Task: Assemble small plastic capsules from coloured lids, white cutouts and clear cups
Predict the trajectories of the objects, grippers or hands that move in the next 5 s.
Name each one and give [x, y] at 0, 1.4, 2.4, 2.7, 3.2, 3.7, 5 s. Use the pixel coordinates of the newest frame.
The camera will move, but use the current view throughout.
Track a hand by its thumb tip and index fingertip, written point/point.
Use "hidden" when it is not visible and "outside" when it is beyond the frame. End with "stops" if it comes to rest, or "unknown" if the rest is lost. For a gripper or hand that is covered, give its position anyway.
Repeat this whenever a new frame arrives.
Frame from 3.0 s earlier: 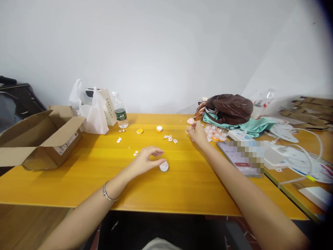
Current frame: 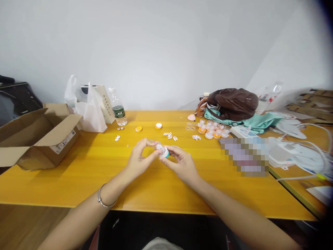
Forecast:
teal capsule lid with white cutout: [164, 153] [159, 158] [160, 158] [159, 159] [160, 157] [160, 159] [161, 156]
left hand: [159, 152]/[156, 148] [156, 148]/[158, 144] [156, 149]/[157, 138] [156, 150]/[154, 137] [155, 147]/[157, 135] [160, 151]/[165, 150] [159, 155]/[166, 149]
right hand: [162, 158]/[160, 148] [159, 159]/[154, 154] [161, 158]/[157, 153] [159, 161]/[155, 154] [160, 159]/[156, 151] [159, 162]/[156, 154] [165, 154]/[159, 157]

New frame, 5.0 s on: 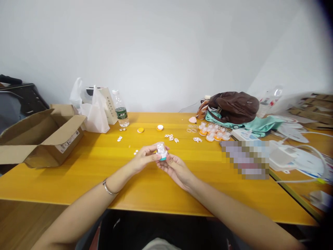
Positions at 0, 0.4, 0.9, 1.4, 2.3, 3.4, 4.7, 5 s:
right hand: [167, 155]/[161, 158] [167, 156]/[158, 161] [165, 154]/[160, 156] [171, 147]/[165, 152] [167, 145]/[157, 151] [165, 158]/[161, 154] [169, 156]/[166, 160] [168, 159]/[167, 155]

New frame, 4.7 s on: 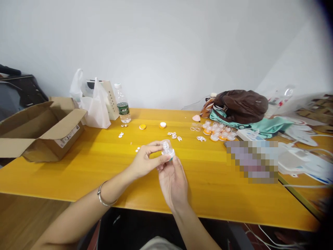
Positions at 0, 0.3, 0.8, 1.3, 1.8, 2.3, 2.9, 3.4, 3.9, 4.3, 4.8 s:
teal capsule lid with white cutout: [169, 153] [169, 155] [170, 158] [167, 156] [165, 149] [164, 148] [164, 150] [177, 143] hidden hidden hidden
clear plastic cup: [166, 146] [167, 147] [168, 149] [166, 148] [162, 142] [162, 142] [164, 145] [181, 139] hidden hidden hidden
left hand: [171, 158]/[172, 157] [170, 158]/[174, 152] [169, 159]/[174, 156] [165, 158]/[172, 153] [162, 149]/[165, 144] [162, 148]/[165, 138] [164, 152]/[167, 139] [165, 155]/[168, 138] [166, 156]/[171, 143] [166, 157]/[173, 146] [162, 152]/[167, 148]
right hand: [175, 156]/[171, 159] [173, 159]/[171, 155] [174, 160]/[172, 157] [172, 155]/[168, 153] [170, 145]/[163, 147] [167, 149]/[165, 146] [168, 147]/[166, 146] [179, 137]/[178, 138] [202, 127]/[206, 121] [203, 130]/[207, 125] [196, 128]/[198, 122]

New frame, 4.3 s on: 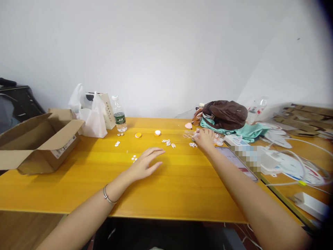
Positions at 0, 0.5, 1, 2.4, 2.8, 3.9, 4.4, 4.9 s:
orange capsule lid: [138, 135] [138, 135] [138, 135] [138, 135] [140, 133] [161, 167] stops
left hand: [160, 163]/[166, 152] [157, 158]/[162, 154] [116, 143]/[116, 142] [141, 135]/[137, 132] [145, 135]/[142, 134] [149, 150]/[150, 150] [126, 151]/[126, 151] [127, 151]/[127, 151]
right hand: [195, 137]/[197, 132] [188, 135]/[189, 130] [177, 149]/[175, 147] [175, 151]/[172, 148] [174, 151]/[172, 147] [164, 173]/[162, 162] [164, 173]/[160, 162] [164, 173]/[160, 165]

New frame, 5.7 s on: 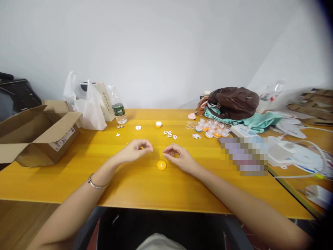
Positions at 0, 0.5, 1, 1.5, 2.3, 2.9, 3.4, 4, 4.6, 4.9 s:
left hand: [151, 149]/[150, 150] [161, 158]/[159, 161] [159, 161]/[159, 163] [158, 167]/[160, 169] [158, 164]/[156, 167] [159, 165]/[157, 165] [155, 165]/[159, 162] [153, 166]/[158, 164] stops
right hand: [164, 155]/[164, 153] [161, 161]/[162, 162] [162, 162]/[163, 162] [162, 174]/[161, 167] [162, 175]/[161, 167] [161, 171]/[160, 164] [162, 167]/[160, 161] [162, 167]/[159, 164] stops

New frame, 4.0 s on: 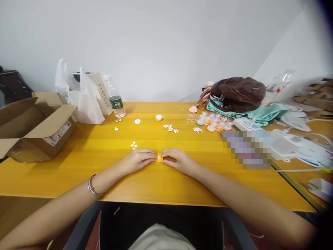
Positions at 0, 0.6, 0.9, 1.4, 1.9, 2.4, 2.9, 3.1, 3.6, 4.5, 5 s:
small white disc: [132, 145] [132, 145] [132, 145] [132, 145] [132, 145] [141, 145] [152, 156] [156, 160] [156, 159] hidden hidden
small white disc: [134, 149] [134, 149] [134, 149] [134, 149] [134, 149] hidden hidden hidden [135, 148] [162, 152] [162, 155]
left hand: [153, 160]/[159, 159] [152, 162]/[159, 160] [152, 162]/[159, 161] [139, 143]/[143, 141] [134, 145]/[133, 145] [141, 147]/[142, 147] [154, 162]/[156, 162] [149, 154]/[153, 155] [136, 150]/[135, 149] [161, 157]/[161, 149] [159, 164]/[161, 159]
right hand: [163, 161]/[159, 158] [163, 161]/[159, 159] [163, 162]/[160, 161] [162, 161]/[160, 153] [162, 160]/[159, 153] [160, 163]/[158, 156] [158, 166]/[157, 157] [158, 167]/[157, 157] [158, 167]/[160, 148] [165, 153]/[163, 153] [164, 163]/[160, 164]

